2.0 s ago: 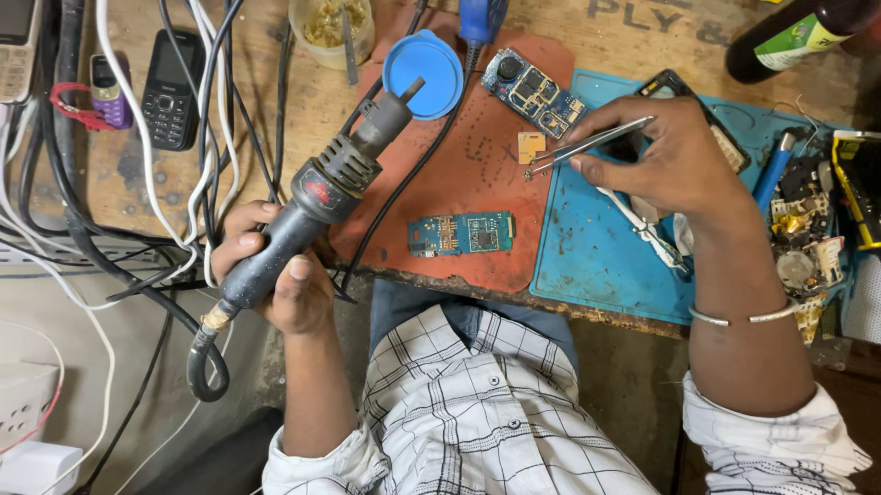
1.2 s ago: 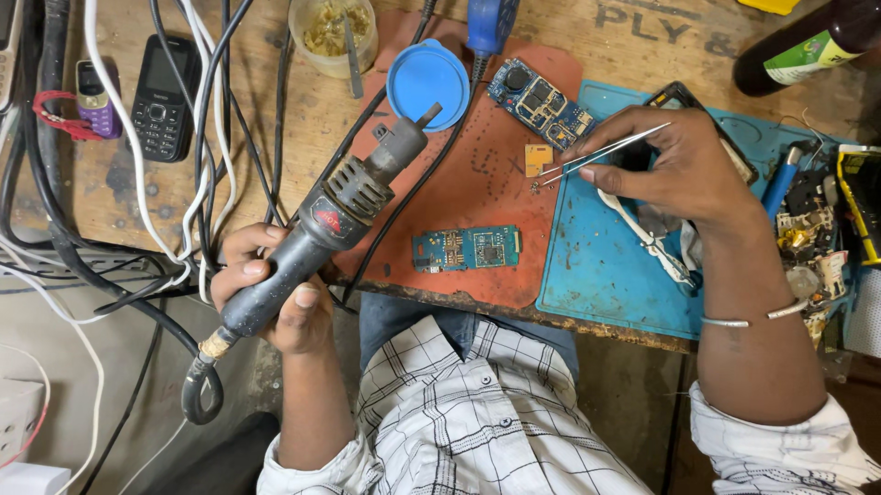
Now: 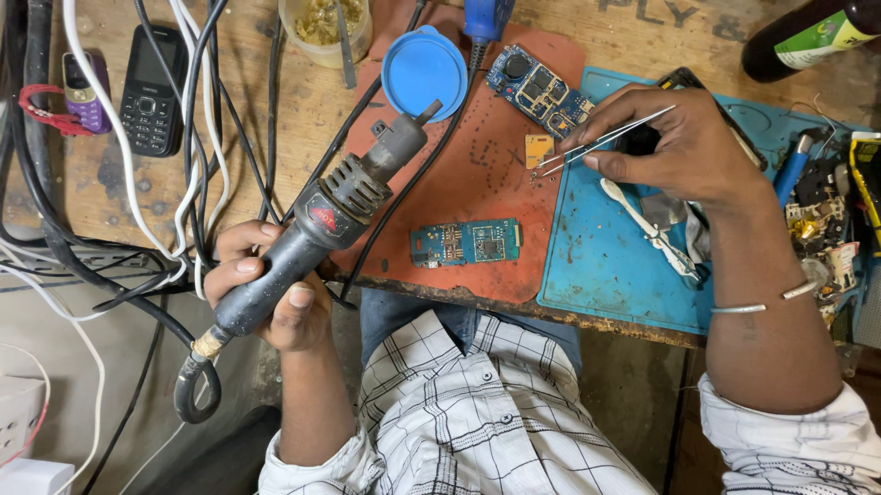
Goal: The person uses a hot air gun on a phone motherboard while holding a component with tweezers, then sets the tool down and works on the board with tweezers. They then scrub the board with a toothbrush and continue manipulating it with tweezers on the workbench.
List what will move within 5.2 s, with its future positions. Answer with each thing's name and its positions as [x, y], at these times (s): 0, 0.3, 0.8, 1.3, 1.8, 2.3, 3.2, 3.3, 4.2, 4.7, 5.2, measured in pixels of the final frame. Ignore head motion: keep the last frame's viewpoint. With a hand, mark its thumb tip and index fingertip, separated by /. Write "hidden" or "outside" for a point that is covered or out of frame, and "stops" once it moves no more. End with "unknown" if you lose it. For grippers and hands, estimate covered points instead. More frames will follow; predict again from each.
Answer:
black hot air gun: [310, 235] [305, 254] [263, 243] [252, 242] [238, 242] [236, 242] [213, 225] [216, 225] [217, 236] [225, 226] [237, 220]
metal tweezers: [606, 139] [629, 144] [567, 143] [549, 145] [538, 143] [520, 151] [455, 168] [455, 170] [396, 200] [454, 174] [454, 169]
left hand: [302, 294]/[248, 267] [298, 315]/[241, 288] [255, 303]/[198, 276] [243, 302]/[183, 272] [225, 302]/[165, 275] [224, 300]/[166, 273] [197, 278]/[146, 255] [201, 276]/[151, 252] [203, 289]/[155, 263] [210, 281]/[160, 256] [223, 272]/[177, 247]
right hand: [595, 168]/[589, 146] [611, 172]/[609, 147] [559, 172]/[555, 147] [539, 174]/[532, 151] [526, 170]/[522, 148] [505, 176]/[505, 160] [440, 191]/[436, 168] [438, 189]/[437, 168] [409, 225]/[403, 224] [432, 182]/[439, 164] [440, 176]/[438, 160]

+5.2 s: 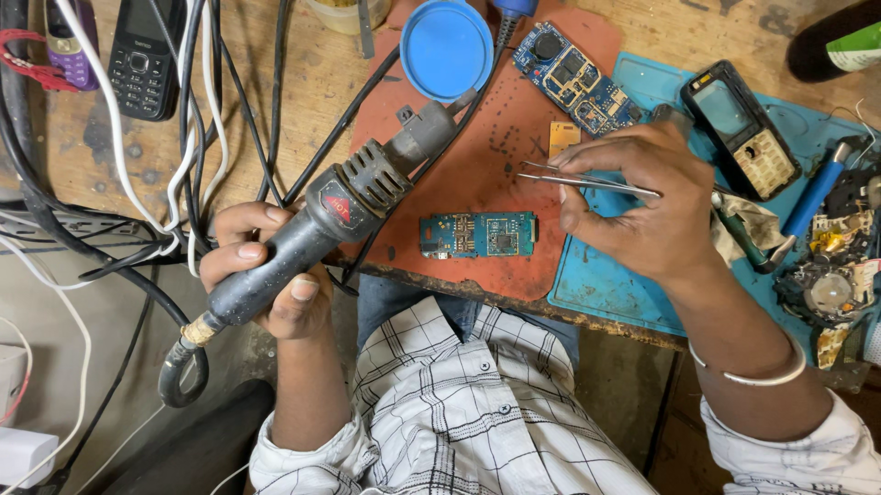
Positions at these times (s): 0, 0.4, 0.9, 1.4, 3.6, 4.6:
black hot air gun: [324, 221] [323, 220] [326, 231] [315, 242] [9, 219] [22, 84]
metal tweezers: [589, 182] [578, 174] [613, 160] [639, 116] hidden hidden
left hand: [306, 284]/[253, 250] [306, 283]/[251, 249] [307, 294]/[253, 260] [294, 308]/[240, 272] [2, 327]/outside [32, 165]/outside
right hand: [565, 187]/[574, 169] [557, 183]/[566, 162] [581, 171]/[593, 150] [679, 111]/[666, 117] unknown

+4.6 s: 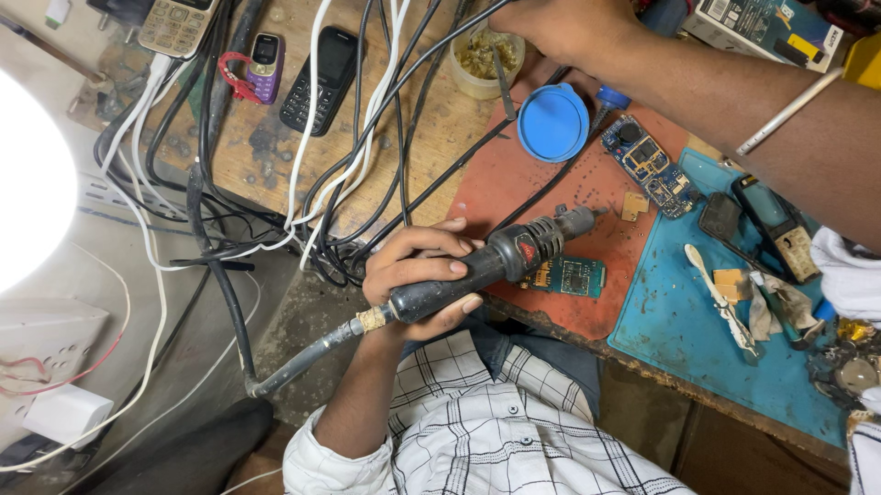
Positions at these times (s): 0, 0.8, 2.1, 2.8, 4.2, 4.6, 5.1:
black hot air gun: [500, 260] [487, 249] [484, 246] [478, 248] [534, 281] [535, 290] [555, 292]
metal tweezers: hidden hidden hidden hidden hidden [754, 249] [670, 255]
left hand: [477, 294]/[459, 264] [471, 284]/[455, 252] [469, 279]/[454, 248] [461, 283]/[445, 251] [514, 316]/[494, 286] [525, 329]/[499, 306] [541, 331]/[516, 305]
right hand: [490, 15]/[501, 32] [469, 19]/[487, 39] [479, 17]/[494, 38] [463, 8]/[477, 34] [692, 89]/[685, 92] [732, 272]/[732, 253] [660, 277]/[652, 262]

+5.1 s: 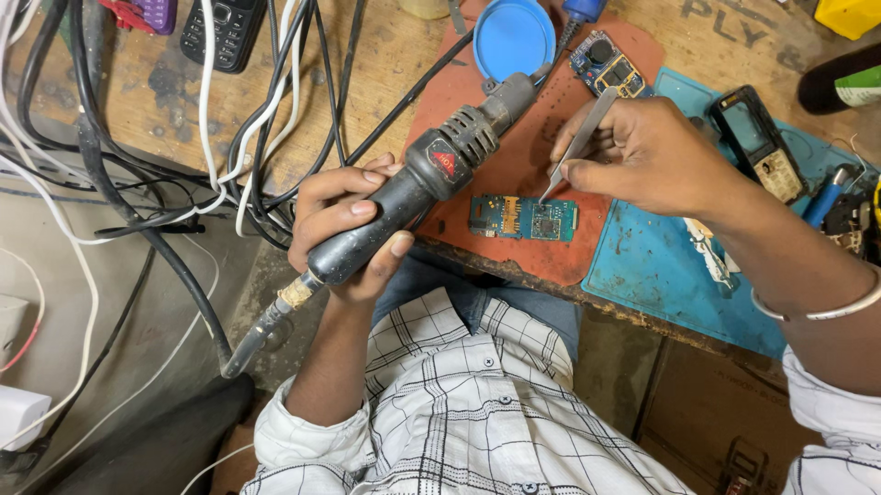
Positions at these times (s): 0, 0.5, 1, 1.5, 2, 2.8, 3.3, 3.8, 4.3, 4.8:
black hot air gun: [417, 184] [432, 179] [433, 179] [457, 188] [485, 235] [476, 227] [530, 142] [602, 100] [676, 56] [659, 35]
metal tweezers: [580, 142] [602, 142] [626, 187] [640, 187] [650, 202] [692, 179] [711, 212] [732, 232] [709, 187] [688, 176]
left hand: [405, 236]/[366, 203] [419, 231]/[379, 197] [419, 228]/[381, 193] [434, 234]/[401, 196] [469, 266]/[445, 226] [451, 275]/[409, 222] [477, 227]/[405, 132] unknown
right hand: [570, 172]/[561, 153] [590, 175]/[582, 150] [615, 206]/[609, 179] [626, 206]/[623, 175] [638, 218]/[637, 190] [703, 189]/[710, 174] [685, 225]/[693, 206] [696, 238]/[717, 224] [686, 199]/[699, 179] [666, 190]/[677, 169]

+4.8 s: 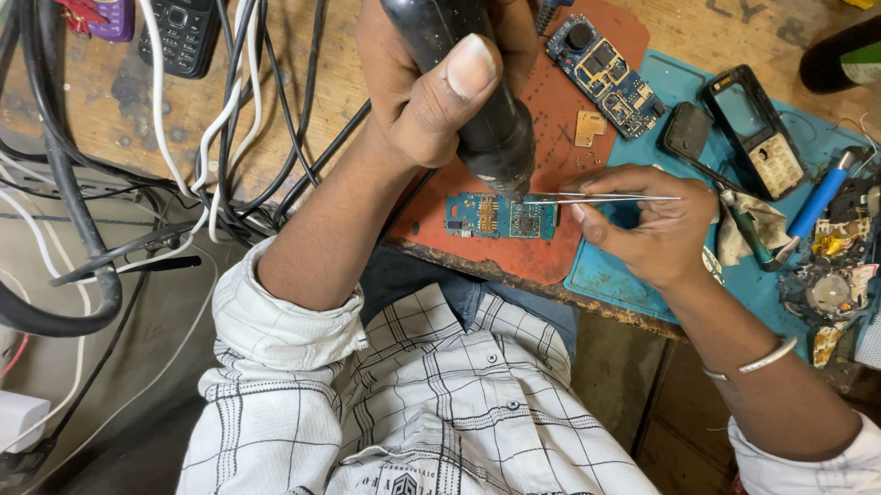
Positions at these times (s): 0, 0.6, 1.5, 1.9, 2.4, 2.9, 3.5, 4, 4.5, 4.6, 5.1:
black hot air gun: [468, 83] [464, 91] [464, 96] [460, 96] [473, 103] [477, 99] [482, 112] [485, 113] [477, 112] [470, 108] [413, 79]
metal tweezers: [603, 198] [599, 201] [594, 219] [590, 218] [600, 217] [593, 219] [595, 220] [595, 219] [595, 225] [597, 226] [555, 242]
left hand: [482, 63]/[506, 47] [453, 63]/[477, 68] [457, 74]/[481, 73] [454, 76]/[475, 69] [473, 90]/[495, 71] [491, 95]/[510, 81] [490, 102]/[511, 79] [490, 102]/[511, 82] [475, 108]/[493, 83] [465, 102]/[484, 67] [391, 67]/[414, 30]
right hand: [582, 213]/[591, 189] [574, 213]/[582, 193] [567, 221]/[576, 204] [564, 220]/[573, 203] [572, 221]/[583, 204] [569, 224]/[576, 208] [569, 223]/[578, 207] [570, 222]/[579, 205] [565, 226]/[581, 209] [565, 224]/[584, 209] [533, 232]/[552, 220]

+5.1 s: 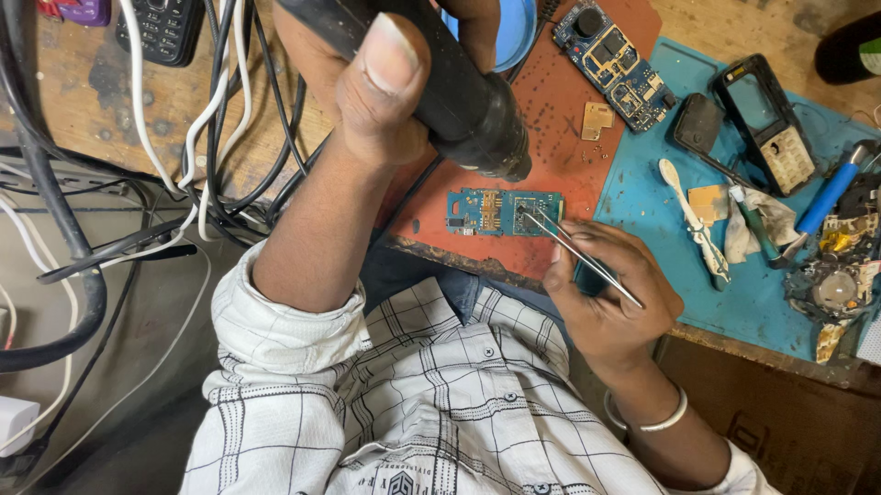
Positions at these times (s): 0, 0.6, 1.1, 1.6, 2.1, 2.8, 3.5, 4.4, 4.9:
black hot air gun: [434, 76] [437, 105] [648, 100] [667, 55] [658, 62] [631, 81] [616, 83] [523, 131] [500, 135]
metal tweezers: [584, 257] [589, 270] [635, 274] [648, 266] [642, 269] [634, 268] [629, 264] [582, 286] [574, 282]
left hand: [408, 62]/[433, 12] [410, 56]/[445, 69] outside outside outside outside/[766, 18] [772, 11]/[713, 33] [577, 95]/[588, 107] [546, 101]/[573, 104]
right hand: [557, 246]/[581, 233] [558, 262]/[580, 249] [602, 276]/[619, 259] [607, 267]/[627, 249] [603, 267]/[623, 252] [595, 265]/[613, 250] [588, 258]/[607, 247] [540, 278]/[561, 262] [537, 275]/[554, 258]

